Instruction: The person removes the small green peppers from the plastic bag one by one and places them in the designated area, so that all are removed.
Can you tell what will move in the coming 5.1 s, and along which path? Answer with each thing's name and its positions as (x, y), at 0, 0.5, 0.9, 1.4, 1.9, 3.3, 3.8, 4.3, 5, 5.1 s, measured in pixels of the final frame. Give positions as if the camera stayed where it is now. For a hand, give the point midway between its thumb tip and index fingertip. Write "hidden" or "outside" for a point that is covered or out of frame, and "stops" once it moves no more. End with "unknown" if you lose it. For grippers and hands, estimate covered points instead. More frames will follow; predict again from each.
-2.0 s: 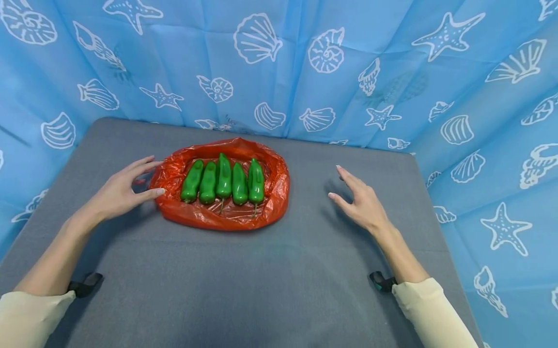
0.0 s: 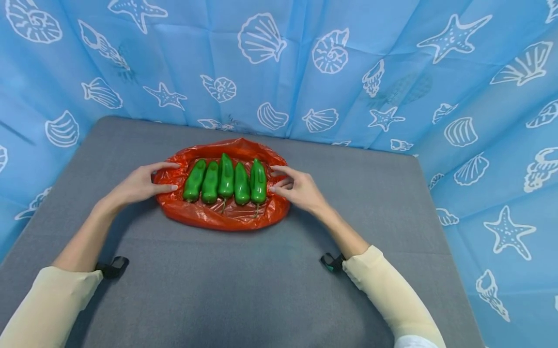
small green pepper: (258, 183) (258, 183) (257, 181) (257, 182) (258, 178) (280, 162) (295, 161) (306, 161) (313, 162) (313, 162)
right hand: (276, 179) (267, 182) (261, 184) (257, 186) (259, 183) (286, 169) (301, 167) (311, 167) (318, 166) (318, 166)

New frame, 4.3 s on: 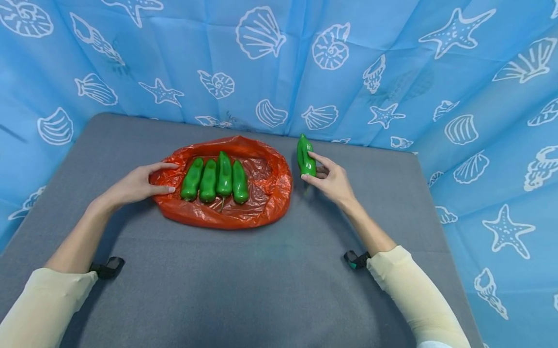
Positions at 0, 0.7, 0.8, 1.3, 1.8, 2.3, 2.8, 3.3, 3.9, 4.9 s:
right hand: (311, 165) (318, 164) (318, 164) (318, 165) (321, 164) (323, 159) (313, 161) (298, 164) (281, 170) (250, 179)

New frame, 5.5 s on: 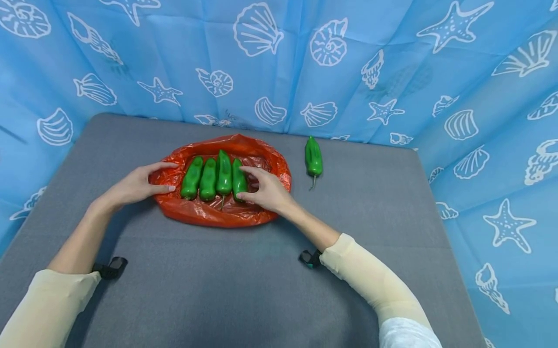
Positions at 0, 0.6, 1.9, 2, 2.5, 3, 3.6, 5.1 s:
small green pepper: (239, 181) (240, 180) (246, 177) (247, 177) (260, 173) (276, 168) (300, 162) (332, 159)
right hand: (243, 182) (239, 184) (248, 179) (249, 178) (262, 175) (279, 170) (303, 163) (334, 162)

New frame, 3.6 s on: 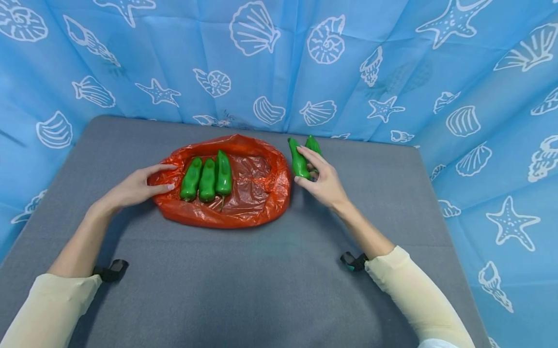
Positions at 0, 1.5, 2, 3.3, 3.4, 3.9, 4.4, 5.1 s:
small green pepper: (299, 161) (332, 158) stops
right hand: (302, 163) (334, 161) (333, 160) (335, 154) (334, 154) (323, 159) (303, 163) (277, 166)

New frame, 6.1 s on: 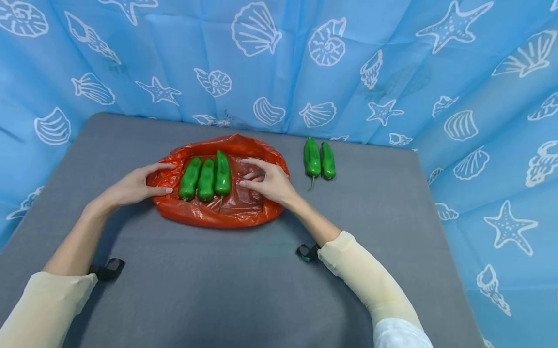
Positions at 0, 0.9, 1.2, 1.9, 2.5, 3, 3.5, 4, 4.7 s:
small green pepper: (222, 173) (222, 173) (222, 173) (221, 174) (225, 170) (231, 168) (241, 162) (253, 159) (275, 152)
right hand: (246, 173) (232, 176) (228, 179) (223, 179) (227, 175) (235, 174) (245, 169) (256, 165) (279, 159)

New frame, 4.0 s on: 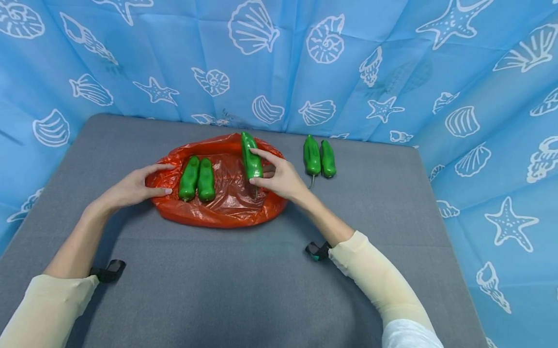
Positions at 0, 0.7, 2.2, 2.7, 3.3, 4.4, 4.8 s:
small green pepper: (252, 159) (275, 151) (334, 149) (343, 149) (349, 154) (343, 159) (344, 157)
right hand: (256, 165) (279, 158) (336, 156) (347, 154) (353, 157) (350, 161) (355, 157)

